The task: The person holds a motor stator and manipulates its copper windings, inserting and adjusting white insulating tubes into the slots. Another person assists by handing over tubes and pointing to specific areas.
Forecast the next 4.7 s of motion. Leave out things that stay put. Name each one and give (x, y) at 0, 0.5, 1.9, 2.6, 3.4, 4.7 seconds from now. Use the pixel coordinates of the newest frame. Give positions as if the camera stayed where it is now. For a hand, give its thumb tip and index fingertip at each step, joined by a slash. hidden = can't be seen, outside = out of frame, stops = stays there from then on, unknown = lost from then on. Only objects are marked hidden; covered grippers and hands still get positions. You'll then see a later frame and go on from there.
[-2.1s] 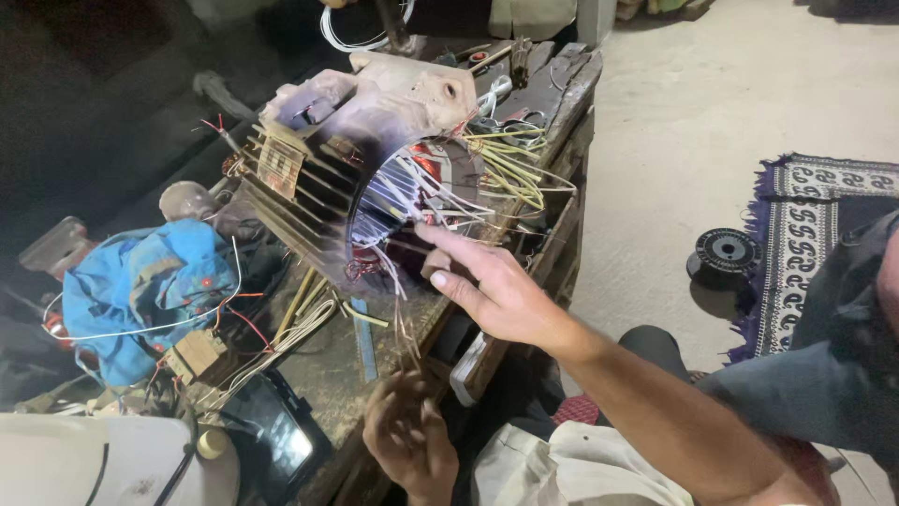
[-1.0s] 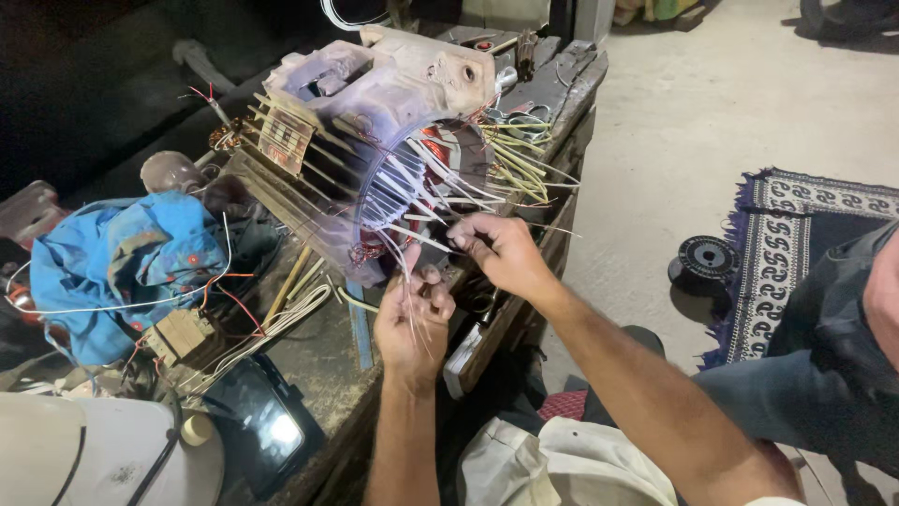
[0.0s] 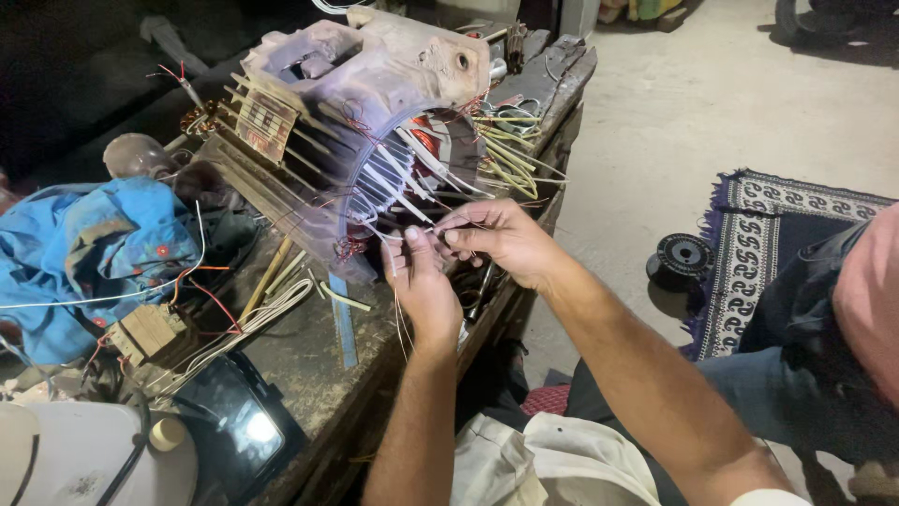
bunch of white-sleeved copper lead wires: (416, 219) (421, 209) (431, 204) stops
left hand: (410, 232)/(417, 232) (420, 225)/(426, 216) (428, 211)/(436, 205) (429, 212)/(435, 208) (432, 212)/(439, 203) (431, 211)/(440, 193)
right hand: (449, 236)/(439, 233) (449, 213)/(446, 223) (513, 229)/(516, 216) (477, 231)/(463, 216) (477, 232)/(453, 205) (476, 216)/(474, 203)

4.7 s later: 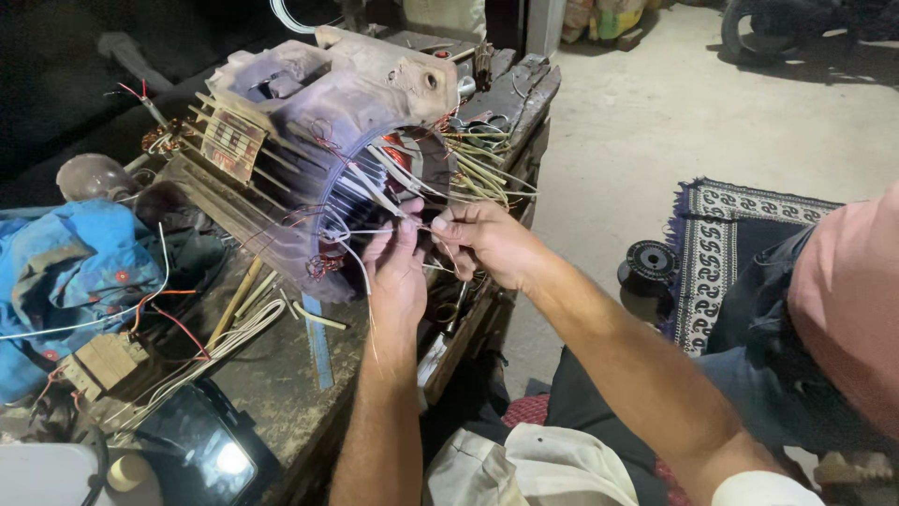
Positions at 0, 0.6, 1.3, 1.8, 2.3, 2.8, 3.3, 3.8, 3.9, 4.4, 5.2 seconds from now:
bunch of white-sleeved copper lead wires: (409, 218) (408, 218) (408, 214) (406, 221) (396, 223) (397, 231) (399, 214) stops
left hand: (405, 226)/(414, 208) (407, 221)/(416, 205) (411, 219)/(421, 203) (399, 246)/(403, 228) (362, 264)/(383, 253) (391, 240)/(399, 232) (387, 228)/(386, 211) (375, 242)/(379, 229) (374, 244)/(378, 233) (395, 230)/(387, 225) (395, 229)/(384, 231)
right hand: (450, 230)/(448, 217) (446, 236)/(452, 228) (451, 242)/(449, 230) (456, 232)/(463, 223) (437, 232)/(440, 263) (432, 244)/(424, 250) (449, 207)/(440, 206) (431, 247)/(418, 228) (430, 255)/(419, 238) (443, 270)/(421, 252) (443, 259)/(439, 228)

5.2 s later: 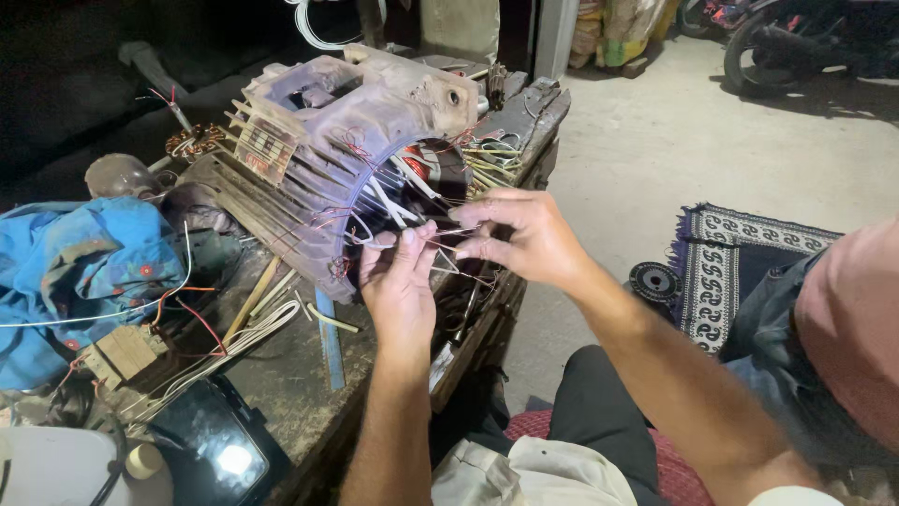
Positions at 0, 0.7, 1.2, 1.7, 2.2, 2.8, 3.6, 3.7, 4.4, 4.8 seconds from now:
left hand: (408, 238)/(397, 239) (412, 234)/(399, 233) (411, 236)/(396, 234) (413, 238)/(397, 234) (419, 239)/(402, 237) (421, 240)/(401, 236) (420, 240)/(402, 237) (420, 238)/(402, 235) (421, 238)/(404, 224) (418, 236)/(433, 224)
right hand: (454, 268)/(452, 238) (460, 266)/(443, 233) (484, 276)/(463, 233) (472, 256)/(451, 235) (455, 231)/(455, 245) (471, 271)/(445, 246) (473, 265)/(446, 246) (467, 271)/(444, 252) (466, 268)/(497, 190) (465, 280)/(448, 250)

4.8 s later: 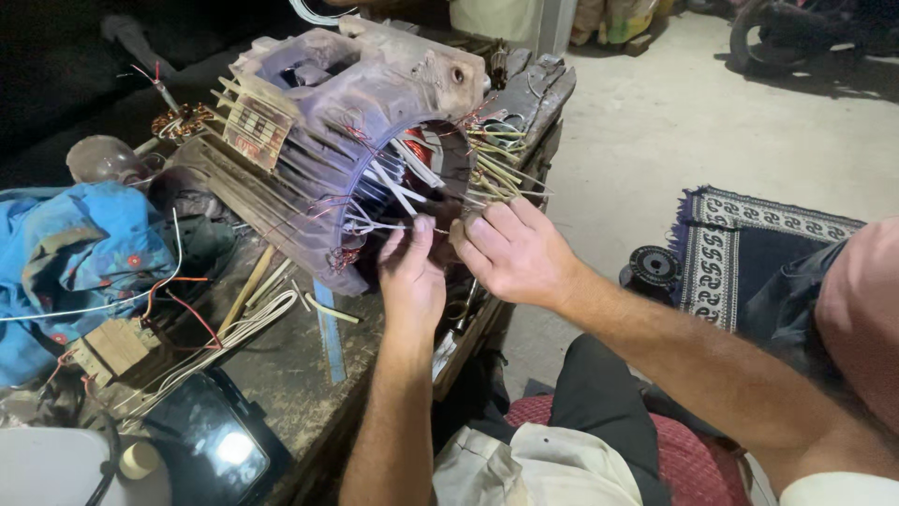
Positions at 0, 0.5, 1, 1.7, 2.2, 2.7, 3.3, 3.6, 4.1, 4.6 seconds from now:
bunch of white-sleeved copper lead wires: (416, 216) (418, 218) (416, 218) (415, 215) (403, 215) (404, 222) (414, 226) (407, 201) (418, 196) (418, 207)
left hand: (420, 222)/(435, 210) (420, 220)/(429, 200) (418, 224)/(426, 206) (417, 222)/(424, 201) (400, 221)/(420, 209) (423, 243)/(419, 224) (369, 254)/(393, 249) (385, 229)/(421, 194) (377, 216)/(406, 203) (411, 215)/(413, 199)
right hand: (469, 268)/(451, 238) (465, 248)/(464, 230) (459, 249)/(460, 246) (471, 257)/(473, 245) (464, 261)/(468, 274) (477, 221)/(480, 175) (483, 204)/(471, 190) (493, 189)/(487, 176) (470, 216)/(477, 218) (452, 245)/(452, 251)

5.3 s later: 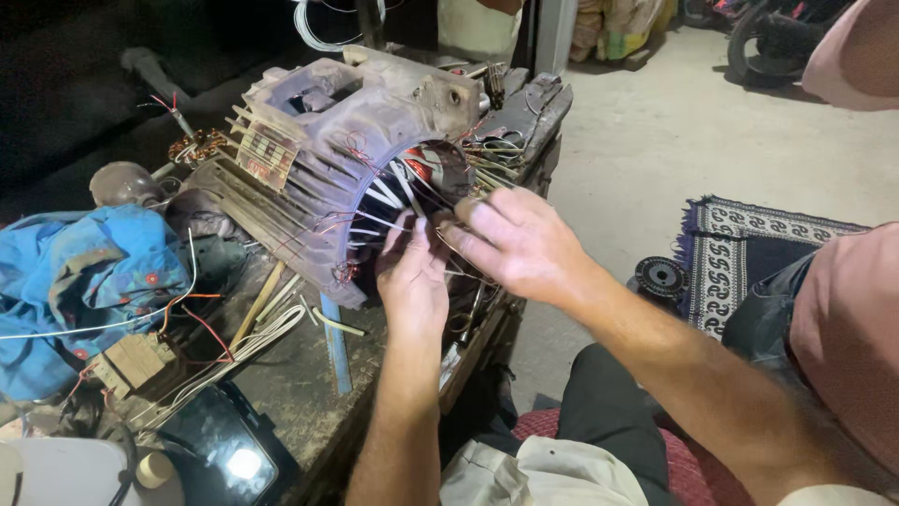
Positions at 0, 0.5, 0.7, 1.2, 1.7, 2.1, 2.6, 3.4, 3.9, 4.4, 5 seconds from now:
left hand: (420, 228)/(418, 208) (415, 231)/(415, 209) (415, 230)/(413, 207) (419, 228)/(417, 205) (414, 230)/(413, 207) (417, 227)/(415, 206) (415, 230)/(415, 208) (414, 231)/(413, 209) (415, 231)/(412, 211) (377, 238)/(409, 221) (409, 227)/(423, 220)
right hand: (473, 261)/(450, 235) (447, 252)/(437, 230) (441, 238)/(446, 229) (472, 247)/(461, 233) (454, 250)/(443, 233) (457, 234)/(450, 225) (453, 242)/(448, 239) (466, 258)/(440, 234) (455, 234)/(460, 235) (478, 233)/(456, 193) (464, 256)/(447, 234)

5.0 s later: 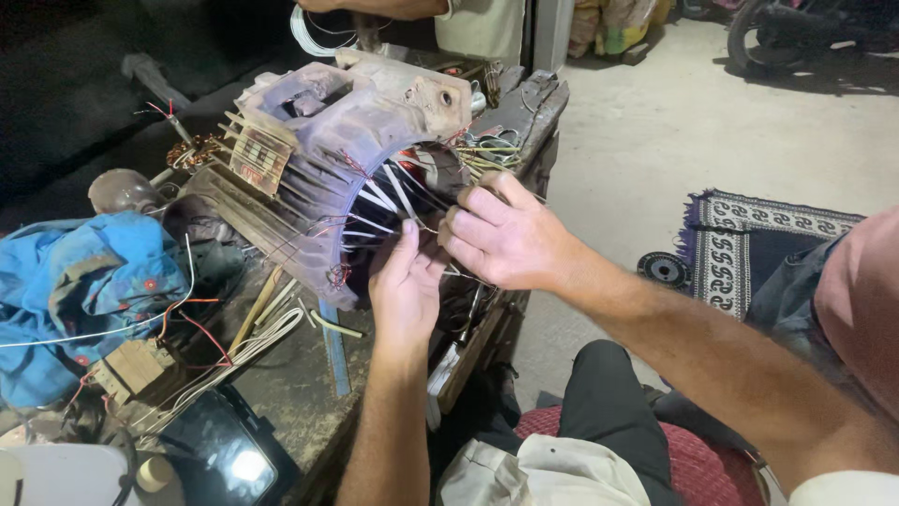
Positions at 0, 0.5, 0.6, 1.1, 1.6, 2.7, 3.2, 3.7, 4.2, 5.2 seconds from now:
bunch of white-sleeved copper lead wires: (412, 219) (410, 212) (433, 232) (433, 232) (433, 232) (433, 232) (433, 232) (433, 232) (433, 232) (431, 245)
left hand: (406, 228)/(420, 221) (383, 238)/(403, 210) (357, 237)/(394, 204) (419, 275)/(414, 238) (418, 282)/(420, 259) unknown
right hand: (461, 256)/(443, 234) (468, 251)/(472, 245) (495, 239)/(494, 232) (489, 368)/(489, 360) (491, 423)/(491, 421) (505, 411)/(507, 410) (509, 412)/(505, 417) (512, 409)/(512, 409) (454, 361)/(450, 343) (474, 303)/(482, 298)

